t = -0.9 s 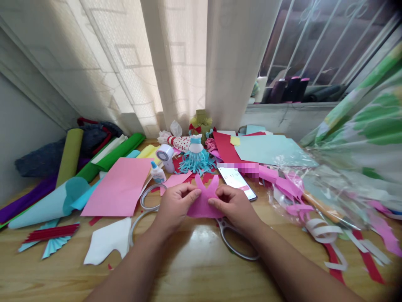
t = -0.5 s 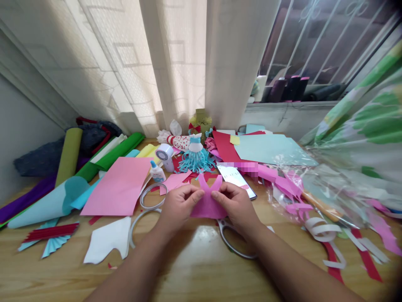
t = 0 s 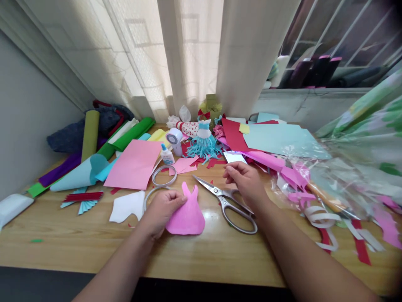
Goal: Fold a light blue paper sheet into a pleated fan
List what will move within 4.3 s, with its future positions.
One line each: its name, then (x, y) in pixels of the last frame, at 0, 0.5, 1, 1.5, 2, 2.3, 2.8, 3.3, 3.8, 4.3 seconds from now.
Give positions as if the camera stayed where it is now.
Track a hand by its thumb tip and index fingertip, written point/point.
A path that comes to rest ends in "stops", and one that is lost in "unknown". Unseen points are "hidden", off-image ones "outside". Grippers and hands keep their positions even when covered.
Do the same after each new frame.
pink paper dress cutout: (187, 215) (192, 219) (196, 223) (195, 225) (191, 225) (191, 225) (191, 225) (192, 213) (200, 210) (202, 207)
large silver scissors: (227, 202) (227, 202) (227, 202) (227, 202) (227, 202) (227, 202) (227, 202) (217, 195) (285, 205) (284, 197)
right hand: (226, 167)/(224, 170) (241, 176)/(239, 176) (210, 279)/(200, 246) (220, 287)/(206, 249) (215, 253)/(203, 236) (210, 237)/(199, 226) (210, 214)/(204, 205) (217, 199)/(212, 190) (278, 194)/(272, 188) (279, 189)/(277, 184)

